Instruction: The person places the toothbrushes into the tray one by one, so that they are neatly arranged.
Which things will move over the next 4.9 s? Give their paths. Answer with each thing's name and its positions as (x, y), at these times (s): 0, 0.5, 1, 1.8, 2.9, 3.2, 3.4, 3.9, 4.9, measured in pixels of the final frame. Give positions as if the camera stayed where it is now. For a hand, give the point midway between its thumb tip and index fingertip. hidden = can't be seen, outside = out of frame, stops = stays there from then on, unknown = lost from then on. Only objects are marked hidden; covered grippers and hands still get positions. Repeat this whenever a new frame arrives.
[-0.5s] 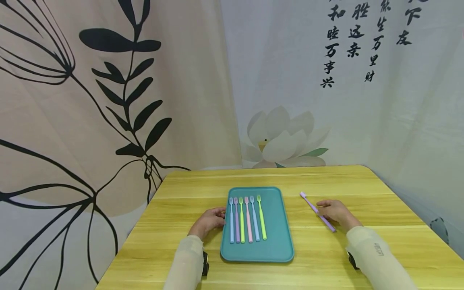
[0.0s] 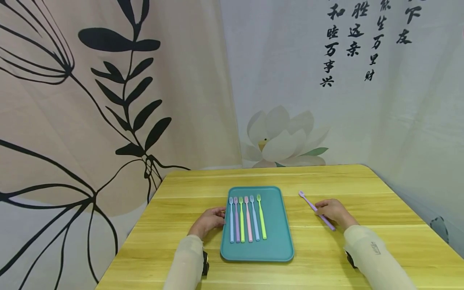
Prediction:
purple toothbrush: (317, 211) (317, 211) (317, 212) (314, 204) (294, 199) (290, 199) (286, 201) (274, 204) (269, 213)
right hand: (311, 209) (310, 210) (308, 210) (307, 201) (288, 196) (284, 198) (280, 198) (269, 201) (263, 211)

